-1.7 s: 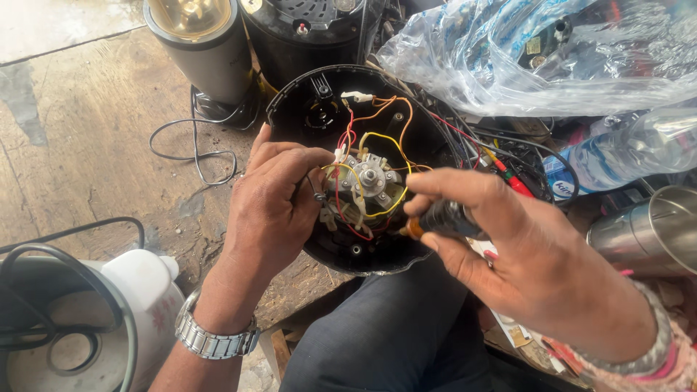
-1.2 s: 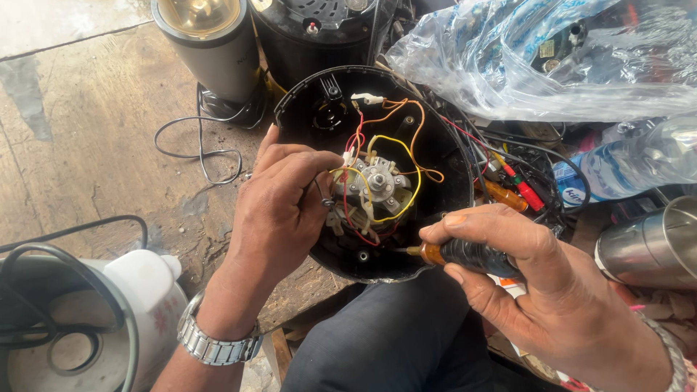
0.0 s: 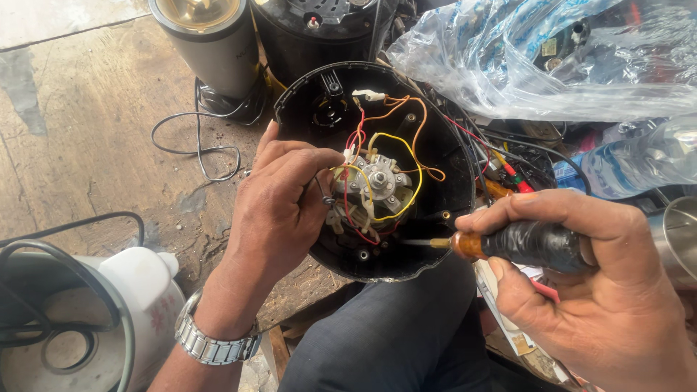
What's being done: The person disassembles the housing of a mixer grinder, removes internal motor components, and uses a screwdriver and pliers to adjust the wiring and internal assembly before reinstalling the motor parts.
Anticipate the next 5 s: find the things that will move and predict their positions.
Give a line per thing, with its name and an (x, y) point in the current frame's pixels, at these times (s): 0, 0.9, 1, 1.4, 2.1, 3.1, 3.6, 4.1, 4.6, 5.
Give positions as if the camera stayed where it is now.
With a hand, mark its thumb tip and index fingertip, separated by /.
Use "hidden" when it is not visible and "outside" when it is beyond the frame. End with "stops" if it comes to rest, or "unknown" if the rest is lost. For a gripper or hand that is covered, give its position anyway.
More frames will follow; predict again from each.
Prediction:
black mixer grinder housing with motor and wires: (376, 174) (376, 174) (376, 174) (377, 177) (377, 183) (376, 181) (373, 206) (369, 204) (373, 202) (362, 194)
screwdriver with black and orange handle: (495, 244) (474, 248) (474, 248) (445, 257) (453, 273) (457, 255) (499, 213) (495, 212) (495, 160) (495, 156)
left hand: (329, 174)/(340, 162) (329, 172)/(341, 163) (330, 172)/(342, 163) (329, 177)/(342, 164) (321, 184)/(338, 165) (323, 188)/(335, 167) (376, 293)/(350, 215) (382, 303)/(374, 284) (357, 298)/(348, 256) (312, 290)/(294, 258)
right hand: (494, 269)/(525, 200) (469, 271)/(489, 213) (466, 272)/(486, 213) (435, 293)/(443, 216) (433, 299)/(467, 219) (441, 277)/(471, 205) (478, 233)/(516, 157) (466, 229)/(519, 156) (461, 178)/(514, 99) (464, 174)/(522, 99)

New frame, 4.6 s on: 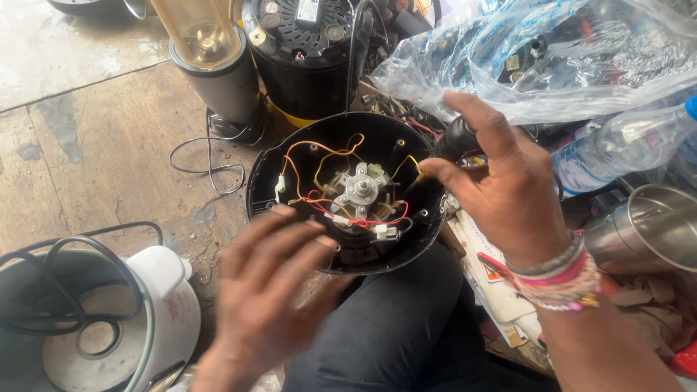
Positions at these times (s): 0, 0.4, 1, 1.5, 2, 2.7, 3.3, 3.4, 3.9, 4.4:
black mixer grinder housing with motor and wires: (351, 193) (346, 190) (353, 196) (354, 194) (353, 194) (353, 192) (356, 191) (358, 191) (355, 193) (352, 178)
screwdriver with black and orange handle: (446, 150) (450, 148) (450, 142) (443, 143) (443, 138) (435, 131) (446, 141) (447, 146) (445, 141) (444, 150)
left hand: (341, 277)/(329, 237) (306, 276)/(289, 246) (326, 287)/(298, 238) (317, 291)/(274, 209) (313, 293)/(277, 210) (315, 291)/(278, 209) (306, 281)/(277, 200) (306, 280)/(277, 201) (305, 286)/(273, 206) (279, 235)/(277, 164)
right hand: (423, 169)/(453, 98) (428, 166)/(463, 99) (425, 154)/(452, 88) (422, 152)/(439, 86) (419, 157)/(437, 82) (415, 145)/(427, 81) (419, 157)/(440, 92) (424, 154)/(435, 93) (418, 159)/(432, 87) (423, 170)/(428, 101)

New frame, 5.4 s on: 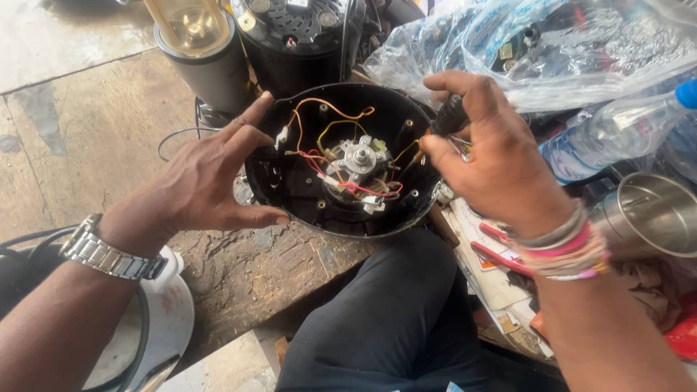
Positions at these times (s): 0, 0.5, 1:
right hand: (422, 142)/(435, 78) (408, 142)/(422, 67) (424, 140)/(432, 80)

